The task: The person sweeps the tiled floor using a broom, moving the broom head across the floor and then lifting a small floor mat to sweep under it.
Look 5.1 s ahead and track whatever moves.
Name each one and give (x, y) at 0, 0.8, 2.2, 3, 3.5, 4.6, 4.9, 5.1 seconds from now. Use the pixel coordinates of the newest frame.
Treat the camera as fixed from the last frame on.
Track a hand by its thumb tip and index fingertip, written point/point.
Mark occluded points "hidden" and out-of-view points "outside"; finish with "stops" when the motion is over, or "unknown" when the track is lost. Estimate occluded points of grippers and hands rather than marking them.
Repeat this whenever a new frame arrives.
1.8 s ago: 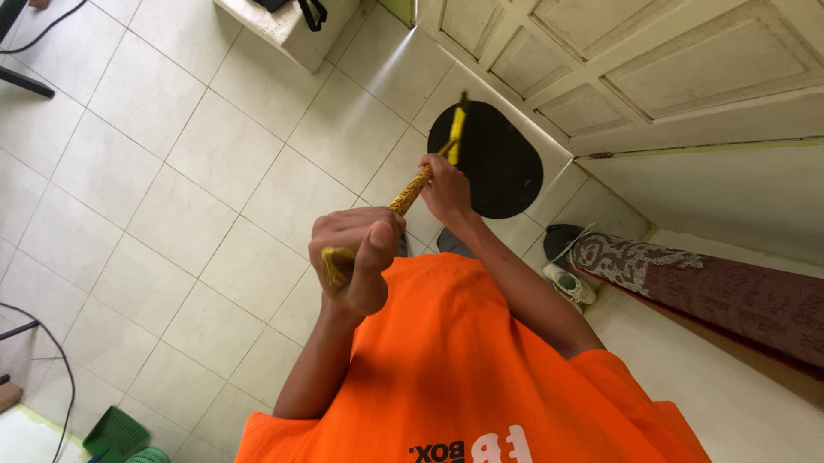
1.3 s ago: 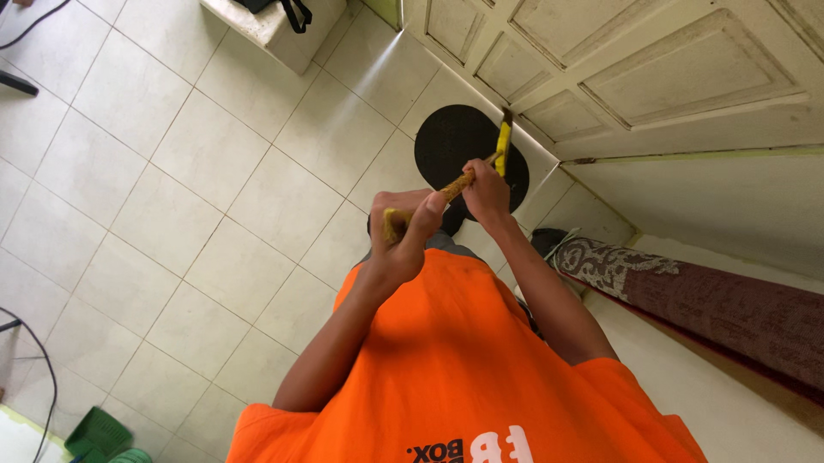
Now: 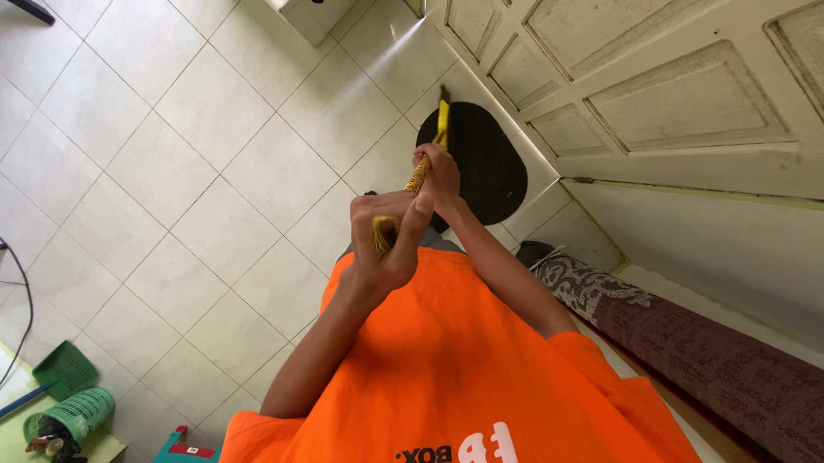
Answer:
yellow broom with patterned handle: (421, 168) (450, 182) (472, 186) (422, 158) (418, 151) (449, 164) (452, 177) (456, 187)
left hand: (423, 196)/(404, 229) (435, 239)/(407, 274) (476, 189)/(435, 220) (436, 175)/(411, 211) (439, 185)/(403, 216) (452, 220)/(403, 242) (456, 259)/(397, 267) (461, 291)/(394, 286)
right hand: (415, 156)/(417, 156) (443, 166)/(445, 161) (465, 178)/(465, 177) (420, 146)/(419, 149) (418, 135)/(419, 135) (446, 154)/(446, 151) (448, 162)/(449, 158) (452, 168)/(454, 164)

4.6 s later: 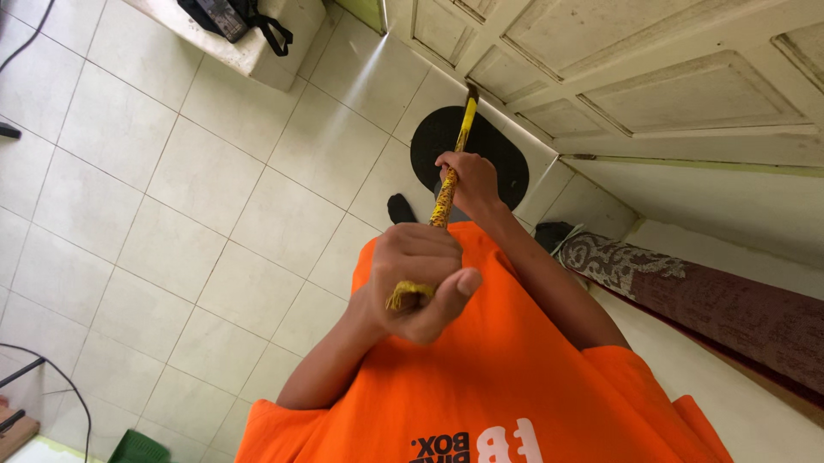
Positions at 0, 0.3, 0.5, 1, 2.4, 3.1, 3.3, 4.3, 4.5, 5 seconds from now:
yellow broom with patterned handle: (447, 188) (454, 202) (460, 212) (482, 239) (526, 257) (511, 212) (504, 206) (449, 183) (439, 180) (412, 172)
left hand: (468, 267)/(426, 297) (482, 309)/(427, 328) (495, 344)/(431, 351) (514, 451)/(448, 410) (501, 304)/(455, 307) (525, 243)/(489, 260) (514, 235)/(480, 256) (428, 200)/(411, 233) (413, 198)/(401, 230) (377, 202)/(379, 229)
right hand: (441, 168)/(440, 165) (444, 176)/(444, 172) (449, 182)/(451, 178) (470, 205)/(470, 201) (529, 250)/(525, 244) (510, 208)/(501, 200) (502, 200)/(494, 193) (448, 180)/(443, 171) (439, 176)/(434, 168) (416, 171)/(408, 163)

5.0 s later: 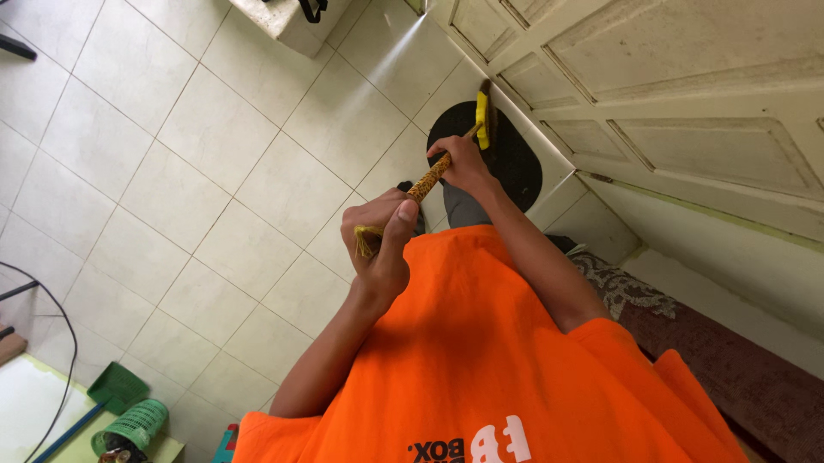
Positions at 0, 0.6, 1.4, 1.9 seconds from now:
yellow broom with patterned handle: (438, 168) (413, 158) (416, 173) (454, 192)
left hand: (406, 205)/(402, 231) (403, 215)/(390, 247) (358, 271)/(347, 298) (433, 234)/(411, 263)
right hand: (437, 164)/(431, 154) (415, 143)/(406, 142) (427, 155)/(419, 152) (463, 178)/(457, 172)

